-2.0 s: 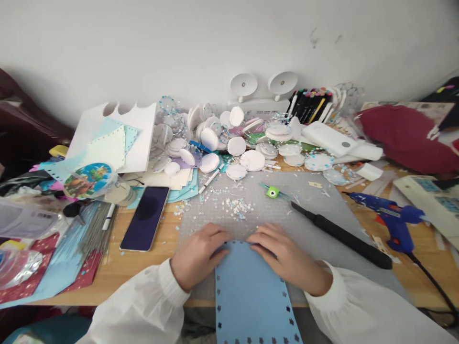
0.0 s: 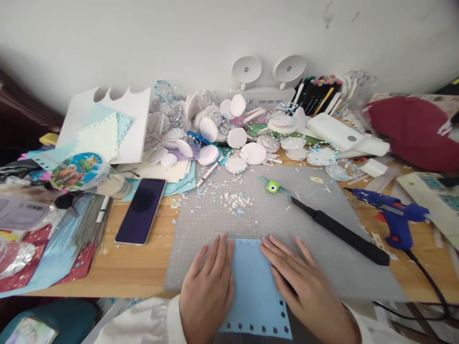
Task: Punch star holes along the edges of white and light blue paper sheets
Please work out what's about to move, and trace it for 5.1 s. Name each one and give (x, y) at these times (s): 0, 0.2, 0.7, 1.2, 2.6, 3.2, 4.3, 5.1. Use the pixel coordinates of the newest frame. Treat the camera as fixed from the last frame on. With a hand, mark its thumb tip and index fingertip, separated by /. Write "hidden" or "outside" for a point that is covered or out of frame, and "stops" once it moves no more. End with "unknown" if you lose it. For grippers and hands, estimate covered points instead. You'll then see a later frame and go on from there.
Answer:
light blue star-punched paper sheet: (252, 287) (253, 289) (227, 267) (231, 268) (216, 265) stops
black utility knife: (342, 232) (342, 232) (342, 232) (342, 232) (299, 266) (298, 262) (295, 254) (292, 252)
left hand: (234, 271)/(235, 242) (230, 272)/(232, 242) (208, 243)/(216, 219) (224, 257)/(228, 226) (243, 279)/(245, 238) stops
right hand: (276, 271)/(259, 248) (277, 270)/(259, 248) (264, 268)/(253, 246) (265, 270)/(252, 246) (300, 279)/(280, 259) (296, 272)/(277, 253) (295, 262)/(274, 247) (290, 257)/(270, 242)

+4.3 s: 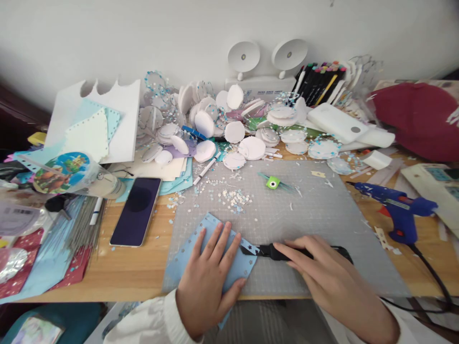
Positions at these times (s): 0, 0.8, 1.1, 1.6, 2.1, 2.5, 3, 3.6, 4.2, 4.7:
light blue star-punched paper sheet: (215, 265) (216, 266) (216, 266) (226, 281) (224, 281) stops
black utility knife: (296, 253) (294, 251) (287, 250) (303, 280) (288, 264) (284, 277) (280, 278) (288, 286) (279, 270) (277, 263)
right hand: (296, 261)/(275, 246) (291, 256)/(271, 241) (285, 259)/(265, 242) (302, 292)/(281, 269) (288, 274)/(267, 254) (286, 289)/(269, 269) (281, 287)/(268, 262) (295, 299)/(275, 265) (287, 284)/(269, 254) (278, 275)/(262, 246)

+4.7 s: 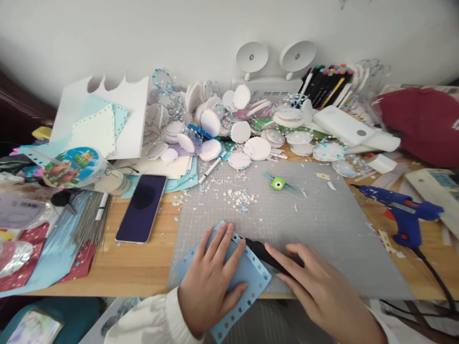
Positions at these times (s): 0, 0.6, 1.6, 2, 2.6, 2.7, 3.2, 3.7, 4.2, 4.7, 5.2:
light blue star-punched paper sheet: (226, 278) (228, 278) (227, 277) (228, 277) (229, 274) (230, 274) (229, 281) (254, 307) (268, 297) (242, 258) (243, 256)
black utility knife: (283, 262) (282, 260) (275, 243) (275, 234) (338, 224) (340, 225) (336, 222) stops
narrow light blue paper strip: hidden hidden hidden hidden (251, 293) (250, 289) (228, 269) hidden hidden hidden hidden
left hand: (246, 285)/(248, 243) (245, 283)/(238, 233) (242, 279)/(235, 234) (241, 281)/(233, 234) (241, 276)/(233, 254) (237, 272)/(233, 262) (219, 261)/(229, 261) outside (229, 274)/(226, 252) (241, 227)/(233, 236) (240, 228)/(221, 235)
right hand: (284, 274)/(268, 246) (280, 271)/(264, 243) (276, 254)/(259, 231) (273, 242)/(256, 223) (336, 236)/(337, 210) (338, 236)/(339, 212) (268, 276)/(277, 282) (287, 265)/(283, 268) (306, 246)/(302, 249) (287, 198)/(285, 190) (266, 188)/(277, 177)

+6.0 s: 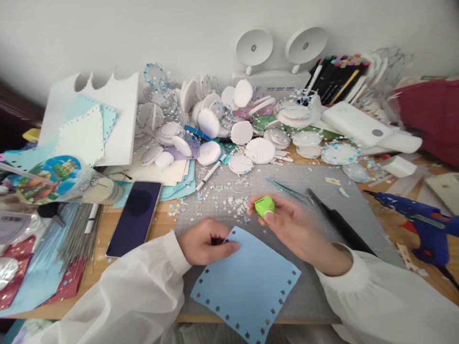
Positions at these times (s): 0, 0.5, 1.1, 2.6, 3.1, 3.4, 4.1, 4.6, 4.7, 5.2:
light blue star-punched paper sheet: (247, 281) (245, 283) (243, 286) (252, 289) (245, 293) (245, 294) (244, 289) (244, 281) (244, 285) (245, 278)
small green paper punch: (265, 207) (261, 217) (257, 232) (252, 234) (245, 242) (244, 241) (244, 237) (248, 231) (247, 233) (245, 237)
left hand: (239, 248)/(219, 253) (239, 247)/(215, 251) (239, 245)/(217, 251) (244, 253)/(224, 253) (258, 265)/(230, 248) (257, 264)/(229, 250) (251, 258)/(228, 245) (229, 238)/(223, 249) (229, 239)/(222, 251) (253, 256)/(245, 232)
right hand: (263, 213)/(254, 202) (256, 228)/(251, 216) (251, 251)/(243, 229) (246, 245)/(243, 233) (244, 251)/(239, 242) (244, 249)/(238, 241) (239, 248)/(236, 237) (241, 248)/(237, 227) (241, 250)/(235, 229) (245, 247)/(247, 241)

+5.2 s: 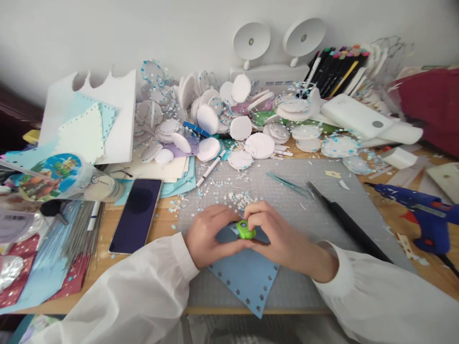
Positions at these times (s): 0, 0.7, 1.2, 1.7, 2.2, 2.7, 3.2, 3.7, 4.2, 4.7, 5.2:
light blue star-punched paper sheet: (246, 269) (250, 265) (251, 266) (250, 267) (251, 270) (252, 272) (252, 275) (246, 286) (247, 284) (241, 268) (244, 272)
small green paper punch: (246, 230) (246, 235) (246, 235) (246, 235) (248, 238) (250, 239) (250, 244) (250, 254) (247, 245) (242, 223) (250, 223)
teal tweezers: (286, 183) (288, 176) (278, 208) (272, 207) (265, 205) (262, 207) (260, 211) (267, 199) (287, 184) (294, 188) (294, 188)
left hand: (253, 248)/(245, 225) (248, 245)/(246, 226) (249, 246)/(247, 227) (250, 247)/(248, 227) (252, 252)/(249, 229) (252, 255)/(251, 232) (252, 260)/(252, 237) (251, 267)/(252, 248) (252, 264)/(247, 243) (248, 233)/(241, 225) (234, 222)/(229, 236)
right hand: (245, 240)/(247, 234) (290, 182)/(288, 177) (273, 215)/(273, 211) (267, 214)/(267, 211) (261, 207)/(264, 208) (260, 208)/(263, 208) (259, 211)/(260, 209) (268, 196)/(269, 196) (284, 184)/(283, 185) (248, 246)/(244, 209) (249, 238)/(246, 216)

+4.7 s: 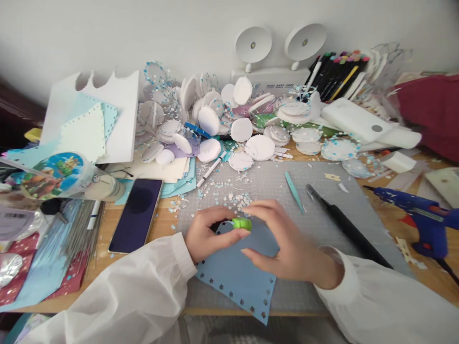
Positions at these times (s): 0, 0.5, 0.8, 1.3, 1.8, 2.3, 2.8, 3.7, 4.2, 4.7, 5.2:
light blue star-punched paper sheet: (240, 269) (243, 273) (240, 261) (242, 267) (243, 269) (242, 271) (241, 277) (237, 289) (236, 282) (241, 275) (242, 270)
small green paper punch: (242, 225) (250, 225) (253, 222) (251, 225) (252, 228) (252, 228) (253, 232) (246, 243) (245, 234) (254, 223) (269, 199)
left hand: (247, 234)/(241, 226) (234, 223)/(228, 238) (228, 217)/(224, 232) (231, 220)/(228, 233) (231, 221)/(226, 235) (232, 222)/(227, 236) (235, 227)/(234, 238) (257, 264)/(233, 249) (256, 259)/(240, 236) (236, 230)/(221, 242) (237, 224)/(240, 226)
right hand: (248, 247)/(244, 210) (248, 240)/(246, 218) (251, 236)/(251, 220) (249, 240)/(248, 221) (248, 244)/(245, 225) (248, 244)/(243, 222) (248, 243)/(249, 235) (248, 251)/(247, 246) (241, 244)/(244, 239) (247, 235)/(248, 225) (279, 192)/(253, 195)

